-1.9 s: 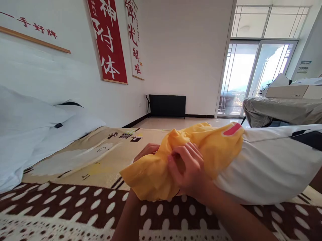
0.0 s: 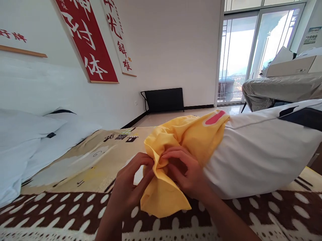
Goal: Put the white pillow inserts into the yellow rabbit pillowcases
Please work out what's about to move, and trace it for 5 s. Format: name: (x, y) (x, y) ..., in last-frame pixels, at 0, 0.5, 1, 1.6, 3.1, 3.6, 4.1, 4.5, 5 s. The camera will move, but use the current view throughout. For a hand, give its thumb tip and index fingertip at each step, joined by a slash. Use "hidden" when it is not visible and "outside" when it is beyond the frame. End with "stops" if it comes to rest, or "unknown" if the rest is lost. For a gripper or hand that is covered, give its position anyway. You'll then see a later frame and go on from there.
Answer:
yellow rabbit pillowcase: (182, 143) (181, 144) (182, 144) (182, 146) (163, 168) (159, 165) (169, 156) (166, 154) (160, 154)
white pillow insert: (254, 151) (253, 152) (252, 153) (251, 153) (250, 157) (248, 158) (237, 169) (232, 170) (230, 175)
left hand: (151, 170)/(154, 168) (152, 177)/(157, 179) (148, 170)/(152, 173) (151, 180)/(147, 176) (147, 163)/(146, 155) unknown
right hand: (171, 164)/(163, 161) (168, 166)/(158, 170) (165, 172)/(158, 176) (161, 174)/(155, 170) (145, 130)/(142, 133) (149, 127)/(152, 132) (133, 158)/(130, 159) (130, 159)/(123, 162) (120, 166)/(120, 174)

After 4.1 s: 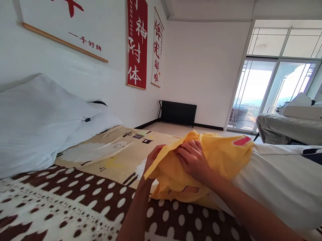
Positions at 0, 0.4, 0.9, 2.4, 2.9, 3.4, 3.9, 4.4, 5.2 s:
yellow rabbit pillowcase: (207, 159) (206, 157) (206, 155) (208, 162) (197, 170) (195, 164) (194, 174) (192, 171) (193, 174)
white pillow insert: (272, 179) (269, 179) (271, 179) (272, 179) (273, 177) (274, 175) (268, 174) stops
right hand: (179, 153)/(175, 154) (179, 153)/(172, 154) (179, 155)/(176, 161) (174, 152)/(175, 156) (185, 142)/(176, 131) (196, 128)/(196, 132) (181, 148)/(172, 132) (172, 146)/(173, 148) (172, 148)/(172, 149)

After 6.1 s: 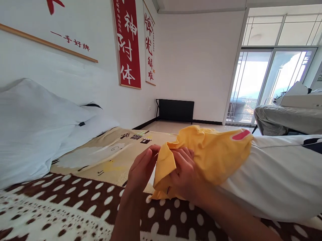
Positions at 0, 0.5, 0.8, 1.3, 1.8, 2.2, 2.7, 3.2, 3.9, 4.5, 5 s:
left hand: (155, 152)/(162, 154) (164, 159)/(163, 159) (162, 158)/(162, 157) (162, 154)/(160, 152) (165, 158)/(163, 158) (164, 159)/(162, 159) (163, 160)/(163, 160) (159, 156)/(162, 162) (162, 152)/(162, 158) (162, 147)/(163, 154) (162, 156)/(161, 158)
right hand: (171, 162)/(164, 159) (170, 156)/(166, 160) (170, 156)/(166, 160) (170, 156)/(167, 159) (171, 158)/(166, 159) (169, 157)/(167, 160) (169, 159)/(169, 161) (170, 157)/(170, 160) (172, 158)/(171, 163) (168, 159)/(169, 161) (173, 162)/(174, 165)

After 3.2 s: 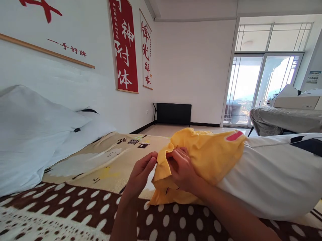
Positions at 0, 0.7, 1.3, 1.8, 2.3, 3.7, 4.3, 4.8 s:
yellow rabbit pillowcase: (198, 159) (198, 159) (199, 159) (198, 158) (199, 159) (187, 166) (192, 161) (184, 170)
white pillow insert: (264, 175) (263, 174) (263, 174) (263, 173) (264, 173) (256, 183) (257, 183) (262, 184)
left hand: (156, 160)/(159, 166) (159, 156)/(160, 162) (159, 151)/(161, 158) (159, 160)/(159, 162) (162, 158)/(160, 158) (144, 153)/(142, 159) (141, 152)/(144, 158) (132, 150)/(137, 157)
right hand: (167, 161)/(167, 164) (169, 161)/(168, 166) (166, 163)/(167, 165) (171, 166)/(172, 168) (173, 166)/(173, 167) (197, 137)/(196, 141) (220, 118)/(230, 125) (226, 130)/(233, 137)

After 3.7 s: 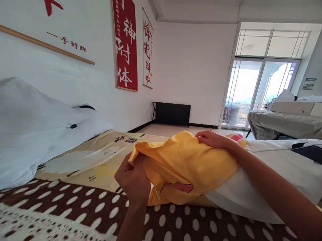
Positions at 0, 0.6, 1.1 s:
yellow rabbit pillowcase: (186, 165) (191, 161) (184, 170)
left hand: (144, 151)/(142, 157) (141, 150)/(144, 157) (132, 148)/(137, 155)
right hand: (197, 137)/(195, 141) (219, 119)/(229, 126) (226, 131)/(232, 138)

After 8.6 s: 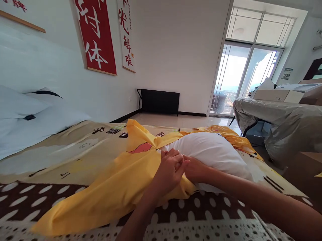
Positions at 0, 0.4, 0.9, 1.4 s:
yellow rabbit pillowcase: (132, 175) (134, 170) (166, 150) (158, 154)
white pillow insert: (207, 155) (210, 159) (218, 141) (216, 142)
left hand: (187, 160)/(180, 172) (183, 159)/(184, 162) (156, 147)/(156, 142) (118, 148)/(108, 148)
right hand: (178, 170)/(177, 173) (192, 186)/(178, 172) (195, 139)/(194, 143) (187, 143)/(189, 148)

